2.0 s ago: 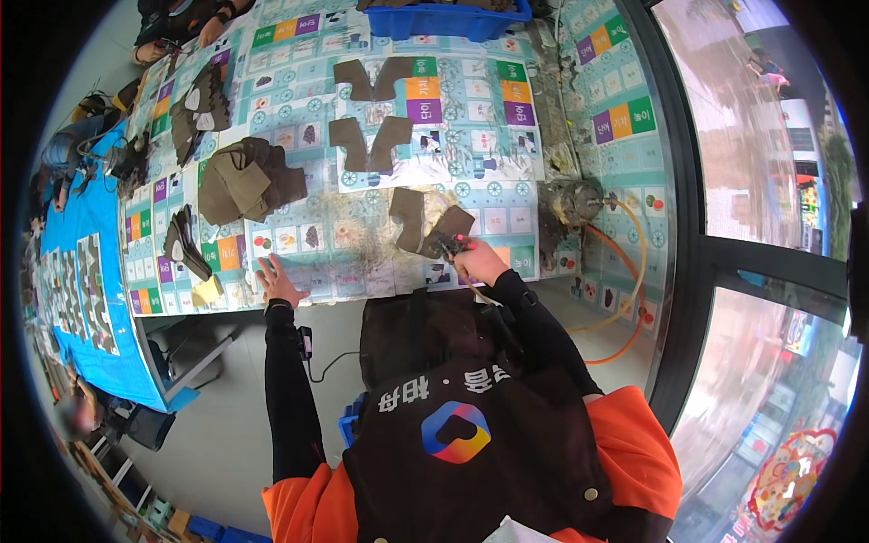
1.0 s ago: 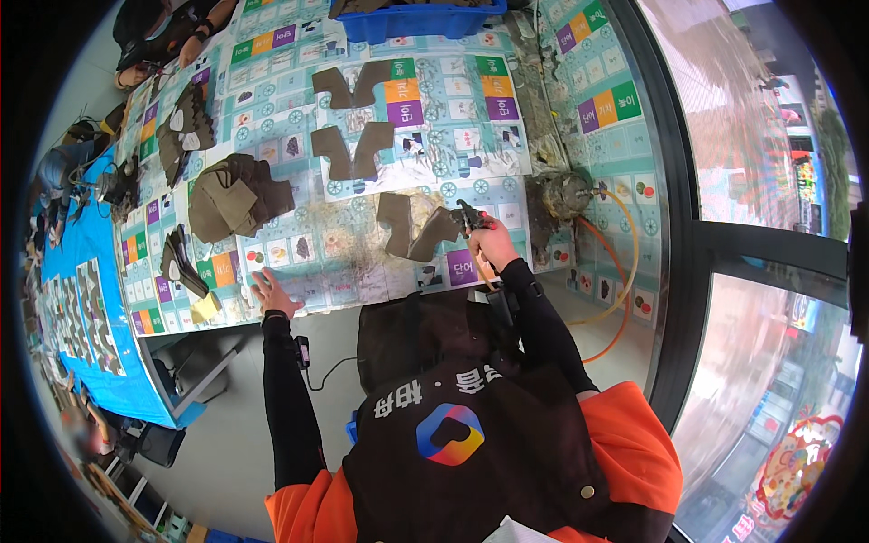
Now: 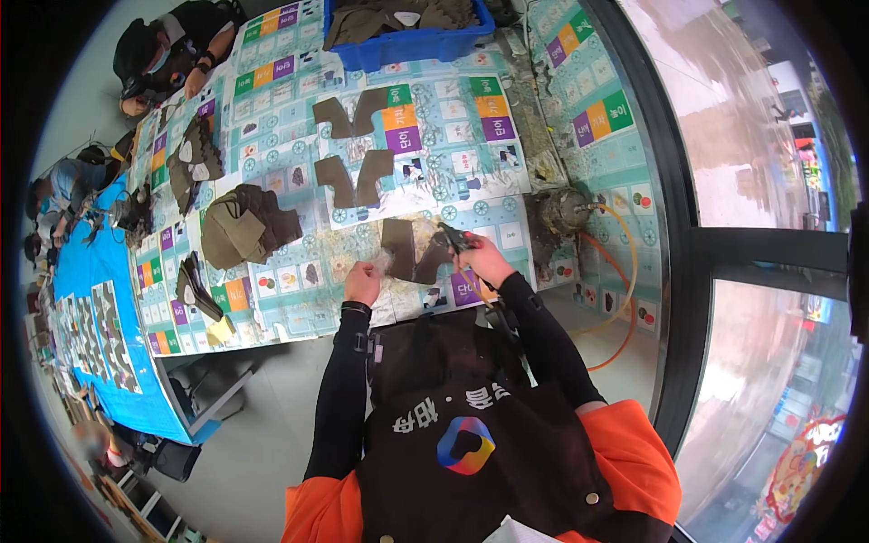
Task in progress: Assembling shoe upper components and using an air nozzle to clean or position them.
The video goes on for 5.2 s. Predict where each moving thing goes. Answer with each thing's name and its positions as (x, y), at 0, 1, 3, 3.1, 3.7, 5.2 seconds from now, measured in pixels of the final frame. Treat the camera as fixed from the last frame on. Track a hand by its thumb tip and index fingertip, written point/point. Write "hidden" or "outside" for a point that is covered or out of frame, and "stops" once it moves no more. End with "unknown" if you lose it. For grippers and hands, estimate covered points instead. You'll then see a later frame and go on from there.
black air spray gun with hoses: (456, 240) (442, 241) (496, 256) (487, 250) (484, 236) (490, 240)
brown V-shaped shoe upper piece: (413, 266) (412, 266) (386, 170) (377, 172) (401, 171) (401, 171)
left hand: (375, 267)/(369, 267) (386, 274)/(381, 274) (347, 212)/(353, 202) (327, 210)/(333, 199) (298, 171)/(294, 162) (323, 156)/(323, 137)
right hand: (462, 260)/(453, 251) (451, 257)/(445, 253) (506, 271)/(504, 258) (496, 270)/(495, 254) (486, 259)/(483, 248) (492, 264)/(485, 250)

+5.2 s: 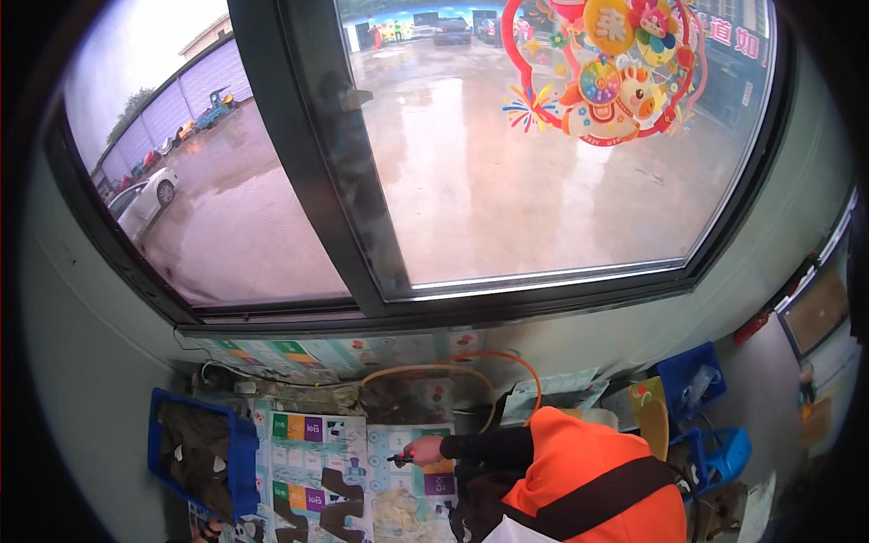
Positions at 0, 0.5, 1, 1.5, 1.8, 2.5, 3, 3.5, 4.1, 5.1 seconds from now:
left hand: (326, 542)/(309, 539) outside outside outside outside outside outside outside outside outside

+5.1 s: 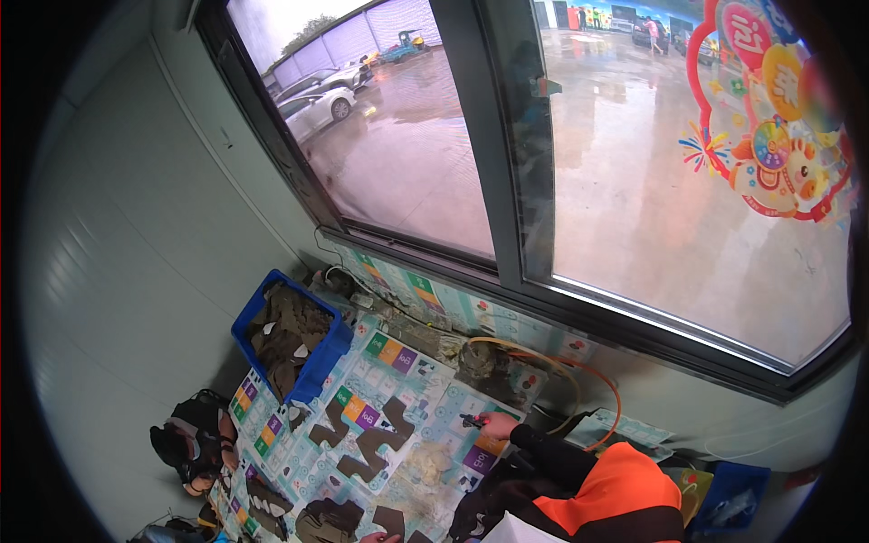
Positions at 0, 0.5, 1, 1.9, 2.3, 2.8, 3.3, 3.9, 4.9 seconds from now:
brown V-shaped shoe upper piece: (395, 532) (398, 533) (393, 517) (393, 514) (405, 518) (403, 522) hidden hidden hidden
left hand: (396, 537)/outside (399, 538)/outside (400, 533)/(389, 535) (399, 534)/(389, 539) (417, 521)/(405, 521) (407, 536)/(397, 537) (400, 532)/(388, 534) stops

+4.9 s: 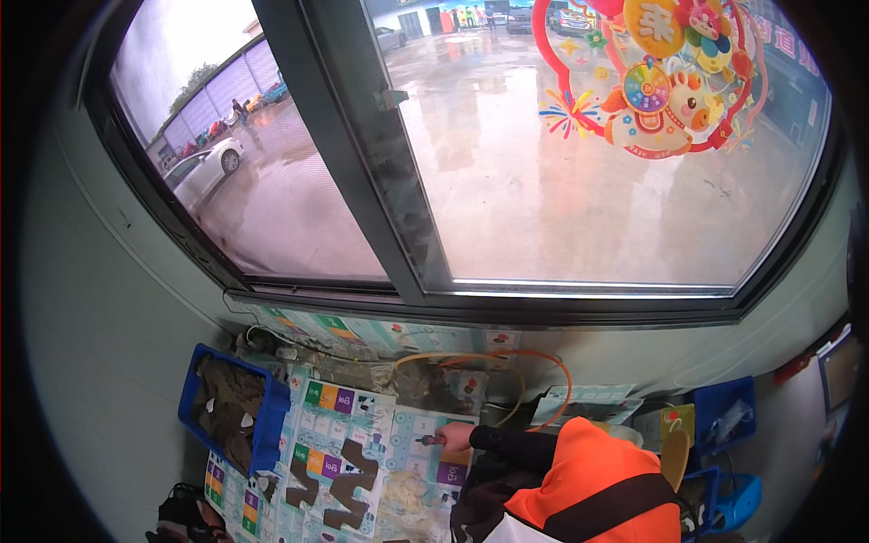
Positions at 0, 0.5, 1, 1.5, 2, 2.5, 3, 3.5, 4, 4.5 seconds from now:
black air spray gun with hoses: (429, 438) (428, 440) (430, 440) (433, 442) (430, 439) (433, 447) (448, 438) (451, 438) (432, 460) (395, 477)
brown V-shaped shoe upper piece: hidden outside outside outside outside outside (399, 532) (421, 501) stops
left hand: outside outside outside outside outside outside (407, 532)/(404, 536) (421, 502)/(422, 506) (424, 529)/(418, 540) outside
right hand: (448, 444)/(445, 442) (446, 445)/(443, 443) (448, 446)/(444, 442) (447, 447)/(445, 442) (444, 442)/(441, 439) (446, 450)/(442, 445) (459, 444)/(458, 435) (462, 444)/(462, 436) (441, 465)/(437, 463) (410, 479)/(409, 478)

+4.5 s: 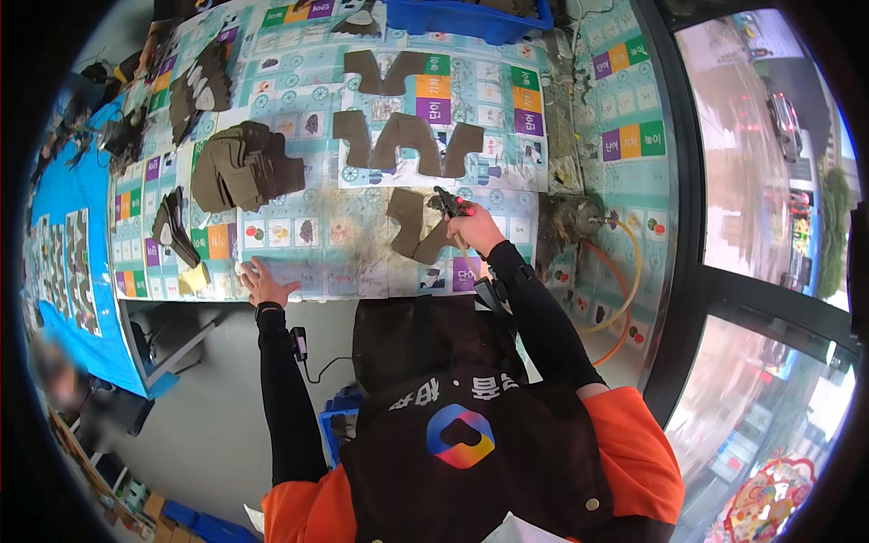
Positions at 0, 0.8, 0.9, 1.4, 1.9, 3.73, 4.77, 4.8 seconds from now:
black air spray gun with hoses: (449, 205) (446, 203) (444, 205) (443, 213) (443, 224) (441, 251) (462, 237) (463, 237)
right hand: (454, 228)/(451, 222) (450, 219)/(448, 215) (449, 221)/(448, 217) (449, 228)/(450, 230) (449, 240)/(450, 236) (445, 267)/(441, 257) (462, 252)/(461, 252) (463, 252)/(461, 251)

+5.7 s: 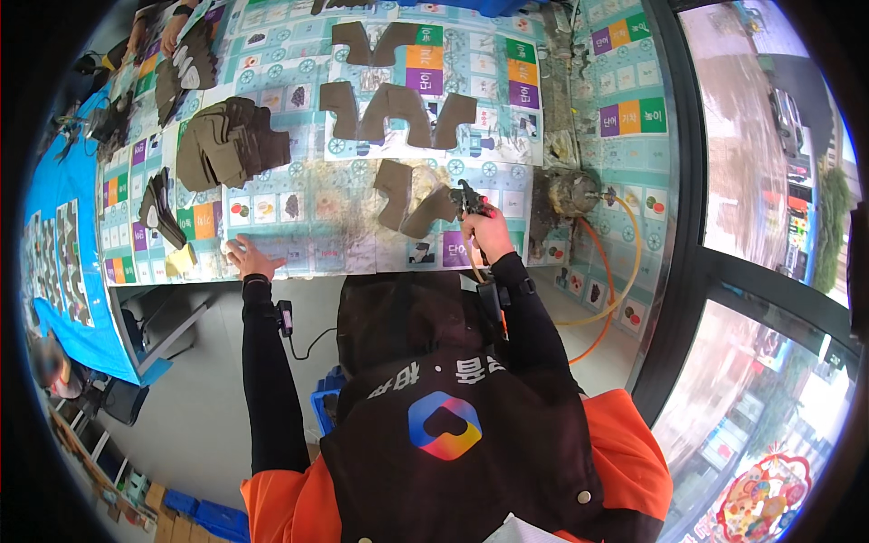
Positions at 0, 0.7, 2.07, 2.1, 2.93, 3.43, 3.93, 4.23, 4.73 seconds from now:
black air spray gun with hoses: (468, 200) (440, 227) (507, 252) (507, 251) (491, 227) (480, 221) (482, 225) (518, 254) (513, 246)
brown V-shaped shoe upper piece: (406, 220) (406, 220) (464, 44) (456, 49) (440, 49) stops
right hand: (467, 216)/(466, 215) (445, 247)/(442, 243) (506, 267)/(504, 256) (506, 267)/(504, 256) (491, 246)/(487, 238) (479, 244)/(473, 235) (483, 244)/(482, 237) (516, 271)/(520, 256) (511, 266)/(510, 253)

